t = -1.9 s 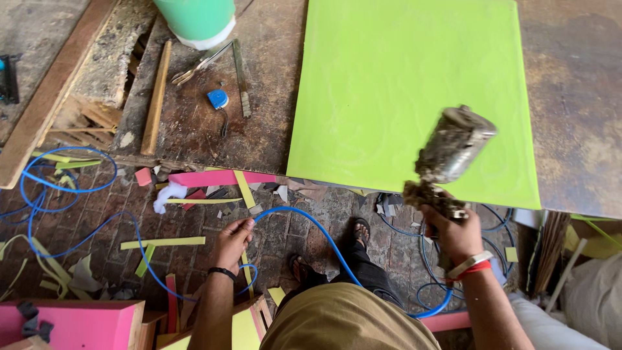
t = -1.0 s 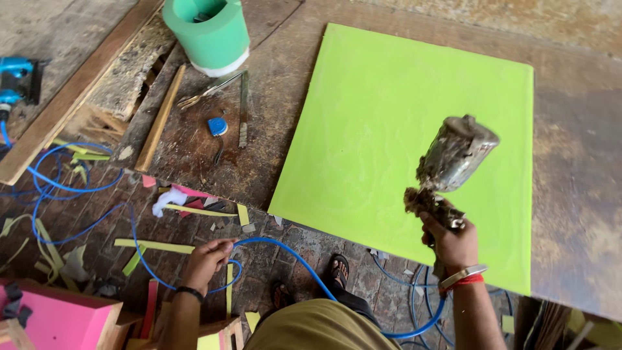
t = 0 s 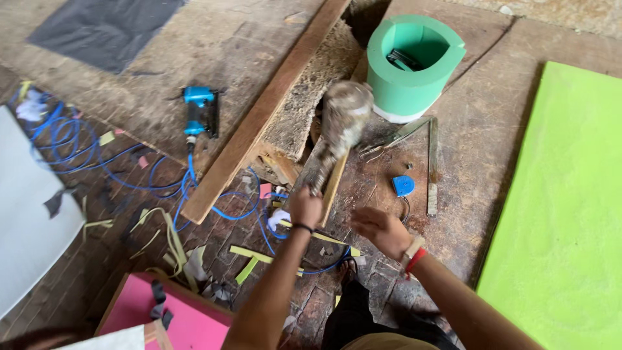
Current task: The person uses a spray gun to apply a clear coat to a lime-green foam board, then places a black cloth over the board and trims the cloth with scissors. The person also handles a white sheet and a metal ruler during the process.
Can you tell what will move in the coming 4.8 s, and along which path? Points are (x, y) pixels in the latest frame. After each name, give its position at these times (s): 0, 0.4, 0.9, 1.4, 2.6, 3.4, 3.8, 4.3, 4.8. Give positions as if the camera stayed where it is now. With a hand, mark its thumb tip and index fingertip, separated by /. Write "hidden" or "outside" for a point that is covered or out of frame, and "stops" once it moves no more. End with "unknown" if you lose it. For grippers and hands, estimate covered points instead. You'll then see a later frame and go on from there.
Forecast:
metal spray gun: (338, 131) (327, 112) (324, 125) hidden hidden hidden hidden hidden hidden
blue air hose: (264, 231) (282, 242) stops
black cloth: hidden hidden (430, 148) outside hidden hidden outside outside outside
left hand: (317, 190)/(315, 190) (309, 153)/(308, 155) (310, 177)/(302, 165) (463, 349)/(482, 336) (571, 302)/(571, 289) (606, 314)/(610, 321) outside outside outside
right hand: (355, 228)/(353, 211) (421, 292)/(418, 278) (454, 344)/(455, 328) outside outside outside outside outside outside

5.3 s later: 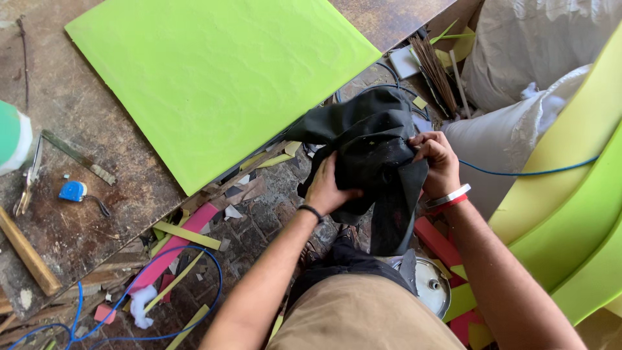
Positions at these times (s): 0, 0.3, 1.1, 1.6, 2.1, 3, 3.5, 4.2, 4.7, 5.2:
black cloth: (369, 156) (381, 174) (400, 170) (405, 156) (412, 143) (313, 161) (344, 158) (303, 164) (309, 171) (206, 210)
left hand: (358, 188)/(335, 148) (301, 163)/(303, 162) (349, 165)/(349, 161) (241, 182)/(234, 186) (280, 186)/(271, 183) (295, 184)/(274, 173) (290, 149)/(291, 151) (283, 171)/(267, 161) (235, 199)/(233, 201) outside
right hand: (405, 159)/(417, 161) (468, 158)/(465, 160) (467, 173)/(456, 168) (571, 122)/(571, 117) (531, 101)/(539, 79) (332, 148)/(316, 130) (413, 191)/(405, 174) (313, 181)/(318, 173) (332, 144)/(329, 125) (359, 179)/(357, 178)

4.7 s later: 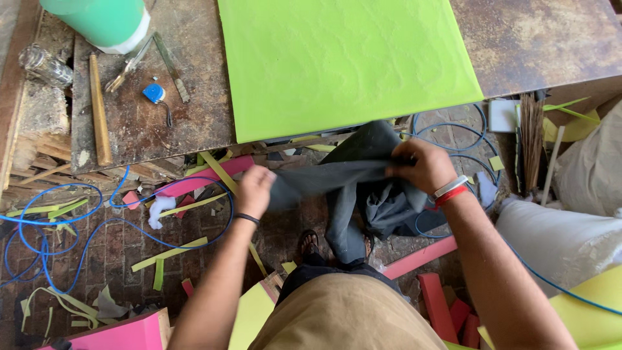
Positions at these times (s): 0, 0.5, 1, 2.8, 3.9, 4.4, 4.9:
black cloth: (355, 185) (247, 175) (324, 112) (280, 80) outside outside (278, 8)
left hand: (276, 175)/(273, 176) (61, 133)/(60, 120) (76, 101)/(71, 104) outside outside outside outside
right hand: (391, 172)/(398, 152) (399, 215)/(396, 212) unknown

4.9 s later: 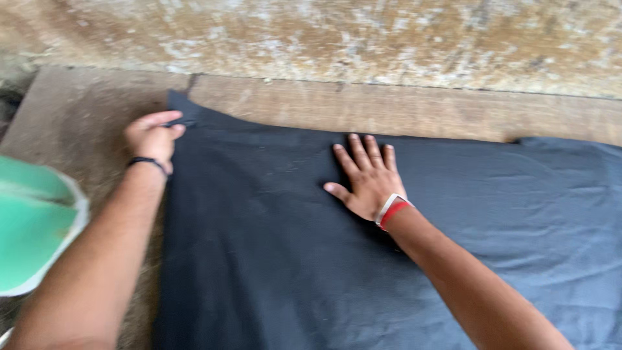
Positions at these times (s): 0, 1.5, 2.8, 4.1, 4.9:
black cloth: (379, 238) outside outside outside outside
left hand: (185, 124)/(180, 105) outside outside outside outside
right hand: (328, 184)/(340, 144) outside outside outside outside

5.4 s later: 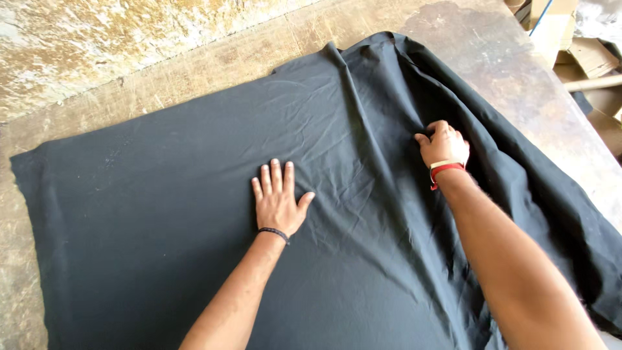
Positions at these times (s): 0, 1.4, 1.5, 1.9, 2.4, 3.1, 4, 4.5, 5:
black cloth: (311, 209) (276, 169) (279, 172) (316, 199) (328, 236) (300, 295) (224, 190) (243, 182) (267, 185)
left hand: (311, 193)/(286, 164) (241, 114)/(221, 92) (242, 113)/(222, 91) (244, 116)/(221, 93) (307, 195)/(284, 167) outside/(215, 347) (127, 197)/(99, 173) (117, 148)/(100, 127) (96, 152)/(76, 138)
right hand: (416, 133)/(430, 126) (247, 140)/(242, 102) (281, 90)/(290, 56) (330, 156)/(368, 129) (398, 285)/(440, 258) outside (121, 201)/(125, 165) (113, 155)/(113, 124) (303, 93)/(312, 63)

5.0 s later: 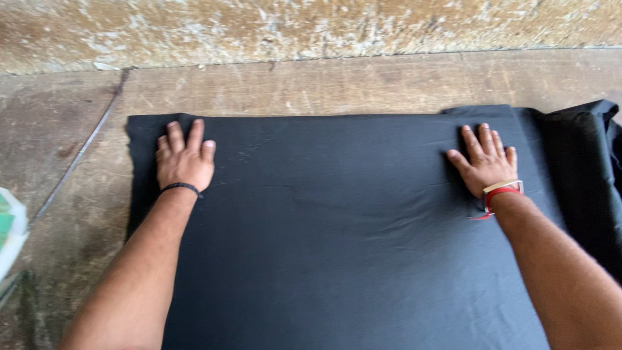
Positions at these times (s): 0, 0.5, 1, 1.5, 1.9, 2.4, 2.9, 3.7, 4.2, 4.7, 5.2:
black cloth: (364, 233) (379, 244) (403, 320) outside outside (364, 307) (296, 307) outside stops
large metal scissors: outside outside outside outside outside outside outside outside (20, 306) outside outside
left hand: (212, 142)/(197, 120) (392, 252)/(371, 211) (386, 251)/(381, 221) outside outside outside outside outside (9, 335)/(17, 307) outside outside
right hand: (449, 153)/(467, 125) (462, 140)/(497, 118) outside outside outside outside outside outside outside outside outside

